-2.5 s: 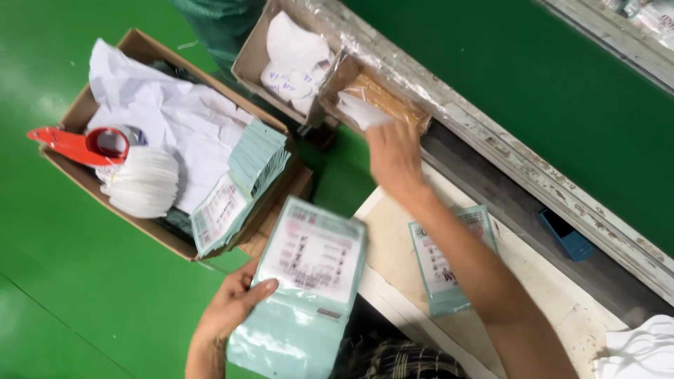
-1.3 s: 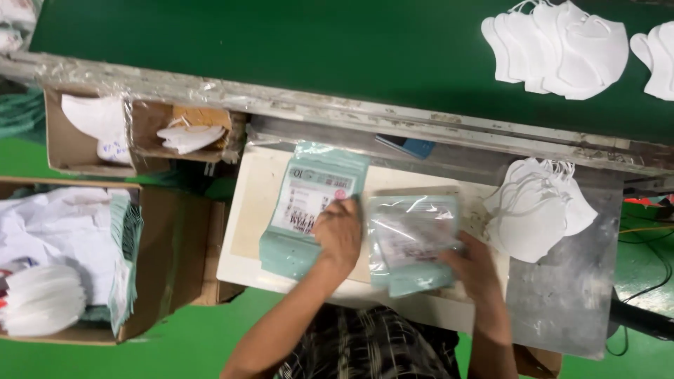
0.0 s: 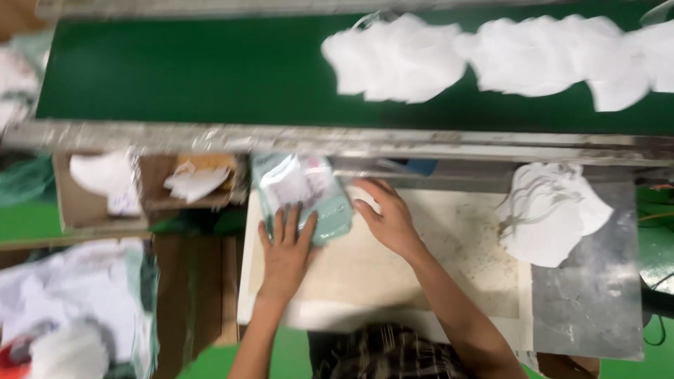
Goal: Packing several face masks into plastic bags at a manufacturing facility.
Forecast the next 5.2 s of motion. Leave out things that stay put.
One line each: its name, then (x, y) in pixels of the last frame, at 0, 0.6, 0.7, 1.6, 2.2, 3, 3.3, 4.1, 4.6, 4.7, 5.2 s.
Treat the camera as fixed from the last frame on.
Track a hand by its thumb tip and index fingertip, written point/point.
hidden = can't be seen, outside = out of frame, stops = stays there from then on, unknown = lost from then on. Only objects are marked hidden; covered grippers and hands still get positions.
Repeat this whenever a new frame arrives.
stack of white face masks: (395, 60) (418, 34) (417, 40) (414, 260) (361, 335) (402, 271) (401, 268) (366, 261) (372, 281) (379, 292) (378, 260)
teal printed plastic bag: hidden hidden hidden hidden hidden hidden hidden (297, 204) (343, 215) (350, 223) (321, 236)
teal printed plastic bag: hidden hidden hidden hidden hidden hidden hidden hidden hidden (318, 234) (335, 229)
left hand: (316, 250)/(313, 214) (403, 35)/(367, 22) (395, 42)/(379, 22) (417, 288)/(396, 236) (391, 292)/(390, 274) (393, 284)/(388, 243) (399, 282)/(382, 260) (292, 250)/(295, 237) (335, 262)/(330, 261) (366, 285)/(367, 277) (363, 269)/(356, 247)
right hand: (356, 202)/(356, 181) (424, 81)/(428, 54) (423, 89)/(421, 60) (417, 290)/(434, 229) (484, 252)/(471, 221) (406, 284)/(403, 249) (416, 277)/(411, 263) (378, 251)/(373, 239) (381, 262)/(380, 253) (388, 265)/(385, 258) (429, 242)/(415, 226)

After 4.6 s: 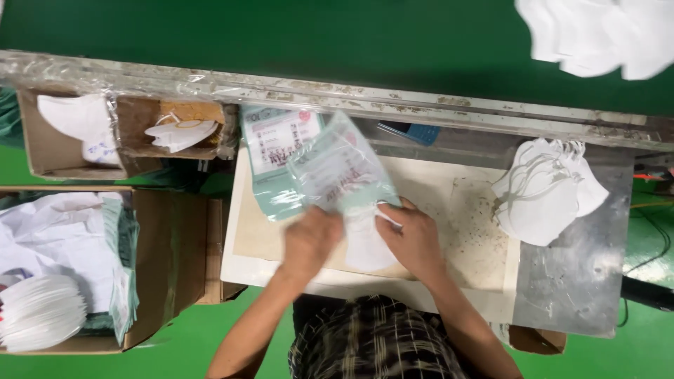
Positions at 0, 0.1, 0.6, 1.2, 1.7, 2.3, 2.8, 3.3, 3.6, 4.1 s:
stack of white face masks: (369, 240) (375, 251) (376, 218) (380, 241) (375, 260) (376, 254) (366, 231) hidden hidden hidden
teal printed plastic bag: (342, 171) (349, 180) (318, 191) (356, 242) (378, 250) (377, 251) (366, 225) hidden hidden hidden
teal printed plastic bag: hidden (315, 188) (335, 187) (356, 187) stops
stack of white face masks: (597, 35) (597, 35) (597, 35) (597, 35) (597, 35) (597, 35) (597, 35) (597, 35) (621, 18) (511, 211)
left hand: (332, 219)/(327, 217) (362, 243)/(364, 235) (360, 227)/(354, 205) (411, 347)/(415, 337) (366, 248)/(364, 237) (357, 244)/(361, 234) (323, 213)/(334, 210) (373, 25)/(354, 10) (588, 1)/outside (453, 183)/(495, 157)
right hand: (379, 221)/(378, 212) (385, 224)/(383, 218) (431, 201)/(418, 184) (412, 243)/(412, 234) (411, 256)/(400, 239) (414, 238)/(411, 225) (426, 230)/(427, 200) (577, 146)/(606, 115) (646, 58)/(664, 36) (524, 194)/(547, 147)

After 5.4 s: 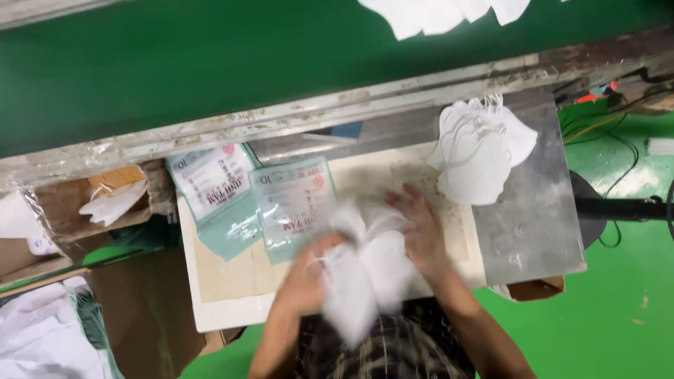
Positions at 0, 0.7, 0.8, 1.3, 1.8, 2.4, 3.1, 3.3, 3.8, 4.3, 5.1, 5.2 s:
teal printed plastic bag: (296, 208) (296, 208) (296, 208) (296, 208) (286, 206) (325, 241) (285, 233) (307, 257) (333, 274) (327, 269) (335, 265) (316, 232)
stack of white face masks: (363, 268) (383, 238) (378, 239) (379, 256) (371, 258) (381, 263) (352, 226) (346, 246) (345, 279) (347, 268) (357, 254) (333, 231)
left hand: (325, 264)/(324, 254) (373, 249)/(363, 221) (371, 248)/(355, 225) (381, 257)/(358, 236) (295, 255)/(296, 240) (353, 276)/(359, 269) (339, 250)/(330, 231) (378, 273)/(386, 271) (321, 263)/(324, 255) (325, 266)/(316, 246) (318, 258)/(327, 245) (254, 231)/(267, 230)
right hand: (411, 217)/(406, 187) (375, 260)/(384, 200) (369, 266)/(393, 193) (386, 260)/(375, 239) (375, 250)/(368, 241) (375, 247)/(368, 234) (371, 243)/(366, 228) (374, 249)/(360, 233) (373, 264)/(350, 233) (379, 236)/(381, 236) (384, 248)/(373, 225) (424, 233)/(424, 196)

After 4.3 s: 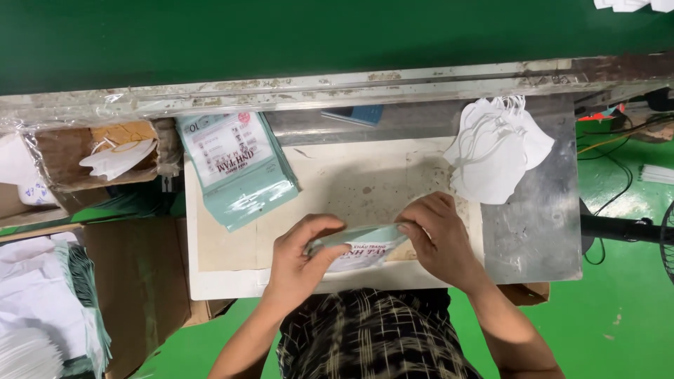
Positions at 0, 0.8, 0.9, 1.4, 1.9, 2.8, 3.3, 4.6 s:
teal printed plastic bag: (356, 247) (360, 243) (337, 211) hidden hidden hidden hidden hidden
stack of white face masks: (356, 254) (359, 246) (338, 218) hidden hidden hidden hidden hidden
stack of white face masks: (492, 154) (492, 154) (492, 154) (492, 154) (494, 171) (417, 177) (413, 229) (390, 207)
left hand: (345, 246)/(338, 225) (332, 239)/(341, 227) (267, 204)/(280, 205) (411, 182)/(407, 165) (479, 194)/(466, 168) (420, 197)/(420, 183) (405, 236)/(413, 183) (367, 228)/(361, 215)
right hand: (401, 225)/(402, 224) (401, 238)/(394, 213) (444, 227)/(450, 191) (543, 186)/(562, 165) (493, 195)/(521, 181) (478, 197)/(479, 174) (433, 233)/(458, 184) (406, 243)/(427, 176)

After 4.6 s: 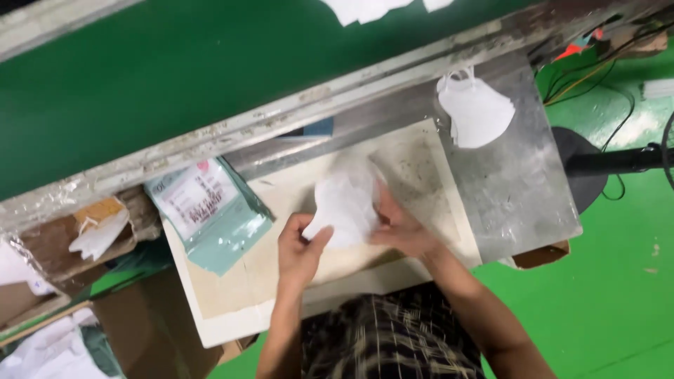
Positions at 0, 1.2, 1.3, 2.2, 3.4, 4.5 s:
stack of white face masks: (345, 208) (298, 223) (299, 218) (310, 212) (339, 218) (318, 232)
left hand: (334, 234)/(326, 222) (275, 222)/(289, 203) (277, 216)/(295, 196) (291, 220)/(306, 203) (324, 219)/(324, 207) (201, 240)/(197, 232)
right hand: (363, 241)/(370, 169) (361, 201)/(356, 151) (339, 231)/(343, 162) (330, 224)/(320, 200) (375, 212)/(377, 181) (326, 214)/(321, 209)

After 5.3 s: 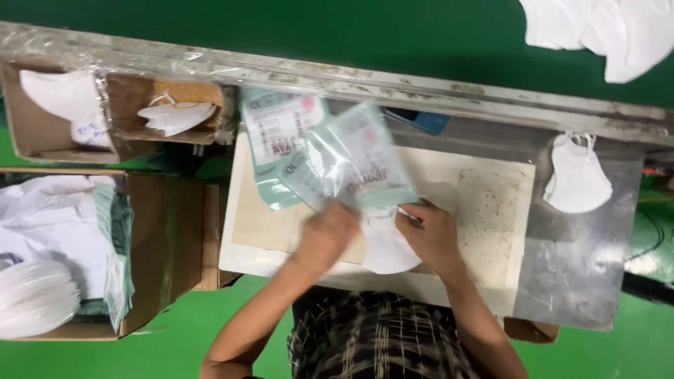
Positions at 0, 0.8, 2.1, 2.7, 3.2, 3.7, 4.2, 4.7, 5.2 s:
stack of white face masks: (390, 240) (390, 196) (389, 255) (373, 241) (388, 249) outside hidden hidden hidden
teal printed plastic bag: (363, 160) (319, 187) (358, 259) (378, 231) (390, 240) outside hidden hidden hidden
teal printed plastic bag: (321, 174) (340, 166) stops
stack of white face masks: (600, 32) (600, 32) (600, 32) (600, 32) (600, 32) (600, 32) outside (436, 175) (411, 215)
left hand: (351, 223)/(349, 219) (361, 218)/(352, 196) (383, 255)/(387, 230) (363, 212)/(358, 206) (383, 219)/(387, 208) (69, 110)/(86, 91) outside (426, 163)/(440, 116) (412, 245)/(410, 184)
right hand: (399, 217)/(399, 204) (404, 226)/(412, 197) (404, 264)/(391, 249) (414, 225)/(414, 221) (408, 221)/(411, 206) (464, 176)/(470, 148) (461, 33)/outside (469, 178)/(495, 113) (408, 232)/(437, 178)

